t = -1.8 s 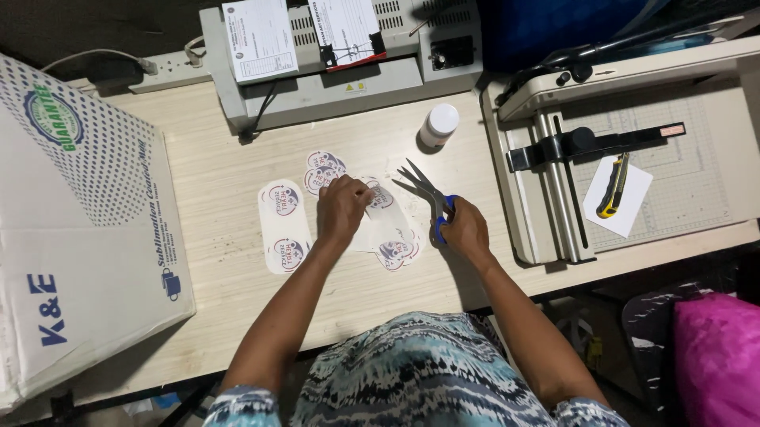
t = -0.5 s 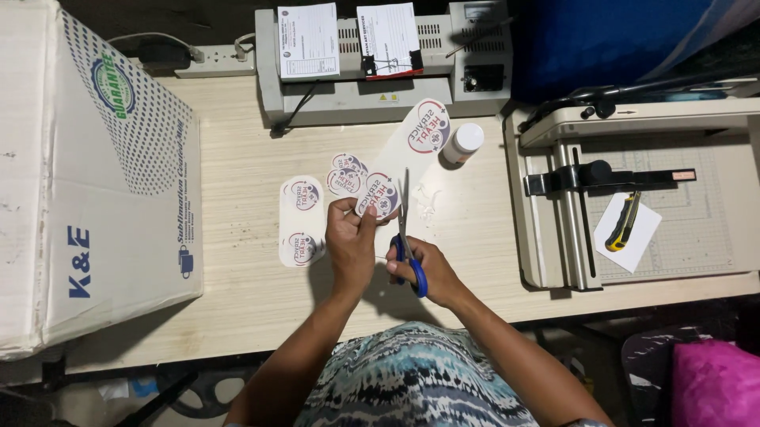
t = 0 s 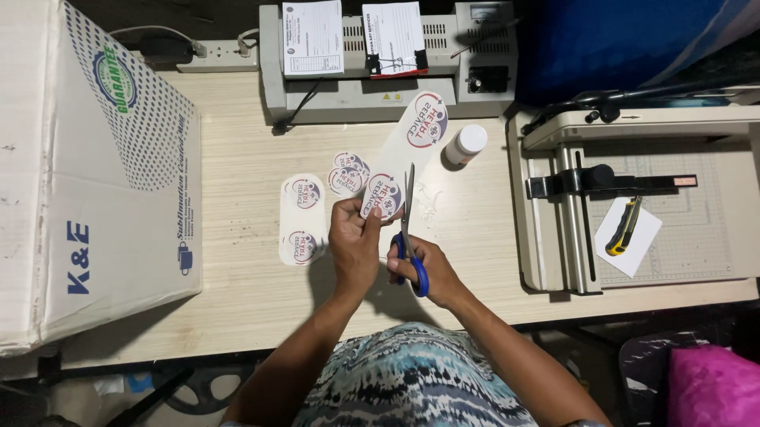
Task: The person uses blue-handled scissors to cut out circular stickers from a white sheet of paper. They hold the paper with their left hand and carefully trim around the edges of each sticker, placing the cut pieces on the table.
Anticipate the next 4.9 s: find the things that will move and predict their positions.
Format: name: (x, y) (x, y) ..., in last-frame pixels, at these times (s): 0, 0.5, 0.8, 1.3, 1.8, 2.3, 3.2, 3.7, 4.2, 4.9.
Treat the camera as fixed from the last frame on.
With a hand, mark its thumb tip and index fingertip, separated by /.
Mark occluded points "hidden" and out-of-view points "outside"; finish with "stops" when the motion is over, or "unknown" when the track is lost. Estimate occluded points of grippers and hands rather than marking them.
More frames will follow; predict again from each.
blue-handled scissors: (406, 238) (416, 238) (423, 236) (424, 238) (407, 244) (412, 241) (424, 240) (420, 229) (448, 234) (437, 217)
white printed sticker strip: (405, 157) (409, 158) (411, 162) (413, 166) (413, 194) (419, 203) (409, 208) (395, 208) (396, 205) (399, 193)
round Heart Service sticker: hidden hidden hidden hidden hidden hidden (373, 206) (348, 186) (343, 178) (343, 178)
left hand: (376, 209)/(369, 204) (375, 205)/(368, 202) (374, 203)/(365, 200) (372, 199)/(364, 182) (388, 201)/(392, 209) (396, 207)/(397, 210) (388, 214)/(376, 229) (362, 195)/(355, 201) (388, 219)/(380, 189) (390, 205)/(381, 202)
right hand: (388, 263)/(391, 262) (405, 261)/(410, 266) (416, 261)/(421, 266) (417, 267)/(421, 269) (395, 272)/(400, 275) (401, 268)/(404, 271) (427, 263)/(431, 266) (411, 246)/(417, 251) (433, 247)/(440, 255) (416, 230)/(420, 231)

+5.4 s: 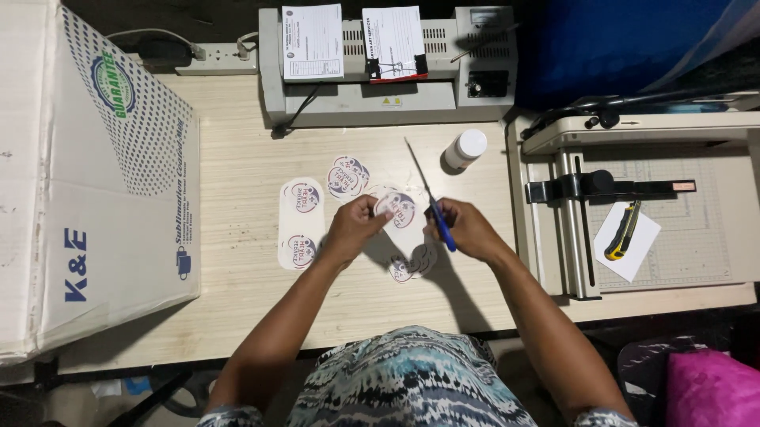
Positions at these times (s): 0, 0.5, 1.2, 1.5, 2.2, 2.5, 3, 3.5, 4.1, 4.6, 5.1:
blue-handled scissors: (433, 205) (449, 197) (406, 236) (407, 235) (426, 233) (439, 231) (407, 242) (408, 236) (419, 238) (427, 240) (417, 238)
white printed sticker strip: (400, 218) (377, 186) (383, 178) (383, 179) (388, 180) (388, 181) (379, 181) (388, 195) (389, 198) (382, 203) (369, 203)
left hand: (391, 215)/(388, 214) (379, 206)/(380, 204) (391, 200)/(391, 202) (391, 199)/(392, 199) (389, 199)/(388, 195) (386, 200)/(383, 199) (380, 189)/(388, 196) (389, 203)/(392, 207) (393, 207)/(394, 216) (392, 213)/(392, 221) (380, 208)/(381, 213)
right hand: (426, 229)/(432, 224) (424, 214)/(434, 211) (389, 260)/(391, 258) (392, 260)/(395, 263) (420, 259)/(424, 262) (435, 256)/(444, 258) (397, 273)/(401, 273) (392, 264)/(399, 266) (412, 265)/(417, 267) (425, 266)/(434, 271) (417, 256)/(417, 261)

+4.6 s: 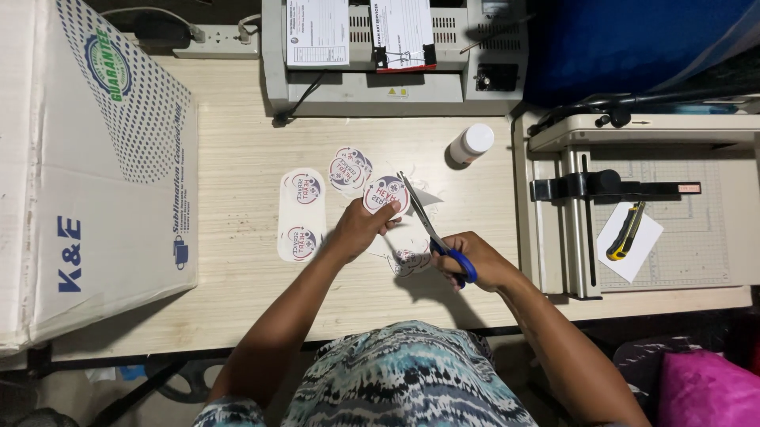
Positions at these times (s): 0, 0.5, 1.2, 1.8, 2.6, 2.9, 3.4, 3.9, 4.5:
blue-handled scissors: (432, 234) (421, 232) (459, 216) (424, 214) (457, 197) (451, 198) (467, 193) (403, 236) (407, 233)
white printed sticker strip: (389, 196) (374, 195) (347, 171) stops
white printed sticker strip: hidden hidden hidden (397, 223) (426, 211) (433, 229) (388, 170) (398, 156) (400, 156)
left hand: (397, 205)/(397, 213) (384, 200)/(384, 205) (382, 218)/(376, 195) (403, 248)/(397, 212) (399, 240)/(389, 207) (410, 214)/(405, 198) (366, 191)/(359, 181) (377, 188)/(369, 179) (382, 192)/(378, 182)
right hand: (430, 260)/(438, 266) (420, 249)/(420, 255) (444, 232)/(460, 231) (424, 233)/(428, 225) (442, 214)/(448, 207) (444, 221)/(450, 215) (439, 210)/(452, 203) (388, 262)/(391, 261) (395, 258)/(396, 261)

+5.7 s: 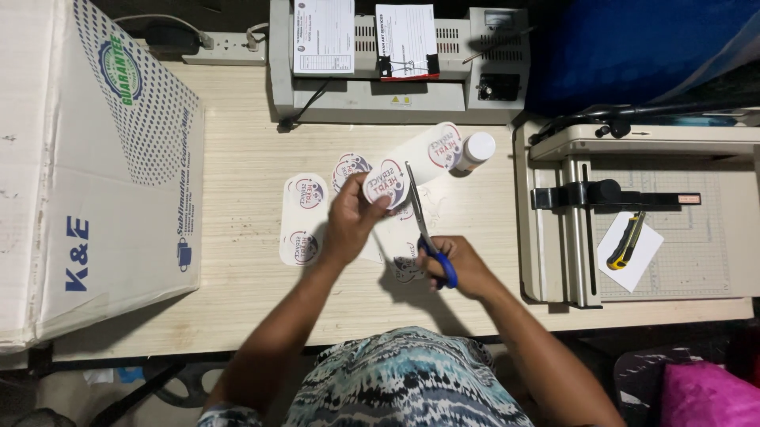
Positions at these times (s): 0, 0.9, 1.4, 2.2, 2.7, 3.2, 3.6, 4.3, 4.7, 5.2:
blue-handled scissors: (426, 234) (418, 233) (428, 236) (417, 228) (448, 229) (450, 234) (454, 205) (441, 223) (404, 241) (408, 239)
white printed sticker strip: (414, 165) (424, 195) (421, 201) (392, 190) (392, 190) (392, 183) (398, 231) (370, 192) (378, 185) (379, 185)
round Heart Service sticker: hidden hidden hidden (362, 194) (359, 175) (350, 177) (341, 179) stops
left hand: (387, 198)/(383, 182) (400, 202)/(402, 217) (398, 206)/(395, 222) (373, 199)/(367, 212) (349, 174)/(362, 155) (376, 173)/(381, 176) (392, 204)/(402, 219) (372, 196)/(362, 183) (382, 195)/(371, 181) (382, 193)/(372, 178)
right hand: (419, 260)/(421, 261) (405, 260)/(409, 264) (424, 265)/(429, 267) (418, 247)/(422, 251) (434, 238)/(443, 248) (434, 245)/(441, 253) (432, 219)/(432, 213) (421, 235)/(422, 237) (388, 269)/(390, 268) (397, 265)/(400, 267)

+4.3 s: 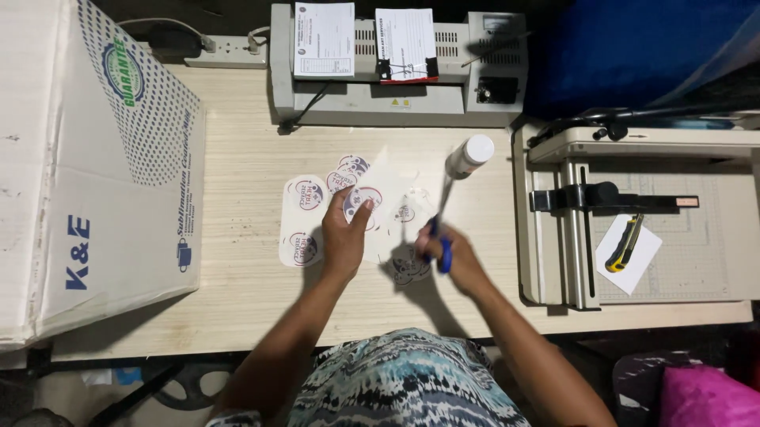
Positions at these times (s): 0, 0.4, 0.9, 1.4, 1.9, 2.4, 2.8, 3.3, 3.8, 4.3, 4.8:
blue-handled scissors: (439, 228) (403, 246) (407, 244) (421, 240) (434, 243) (406, 256) (413, 250) (422, 251) (427, 253) (423, 242) (457, 230)
white printed sticker strip: (369, 197) (377, 190) (378, 190) (384, 187) (388, 190) (381, 197) (392, 211) (393, 212) (385, 214) (358, 201) (349, 182)
left hand: (371, 201)/(362, 188) (381, 200)/(371, 186) (382, 198)/(371, 183) (385, 195)/(376, 177) (387, 198)/(380, 175) (387, 202)/(391, 209) (399, 218)/(399, 226) (400, 219)/(397, 227) (396, 223)/(390, 235) (371, 207)/(366, 210) (380, 218)/(378, 205)
right hand: (420, 240)/(421, 242) (387, 273)/(389, 273) (396, 270)/(399, 272) (418, 268)/(420, 270) (432, 269)/(439, 273) (394, 284)/(400, 285) (398, 275)/(402, 277) (412, 279)/(418, 282) (424, 278)/(430, 282) (414, 257)/(418, 263) (439, 246)/(453, 251)

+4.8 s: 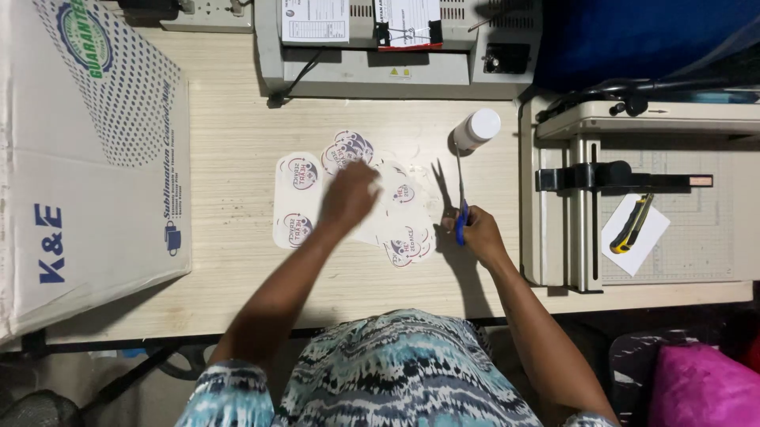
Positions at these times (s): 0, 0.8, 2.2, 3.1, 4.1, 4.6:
blue-handled scissors: (461, 204) (424, 201) (459, 171) (407, 222) (429, 222) (426, 223)
white printed sticker strip: (401, 216) (401, 216) (411, 209) (393, 145) (404, 149) (413, 149)
left hand: (380, 191)/(378, 177) (399, 235)/(397, 202) (400, 220)/(399, 221) (379, 177)/(382, 167) (381, 174)/(382, 168) (388, 185)/(390, 173)
right hand: (442, 221)/(456, 226) (418, 221)/(423, 218) (447, 192)/(458, 167) (393, 252)/(397, 250) (433, 252)/(432, 251) (419, 253)/(421, 253)

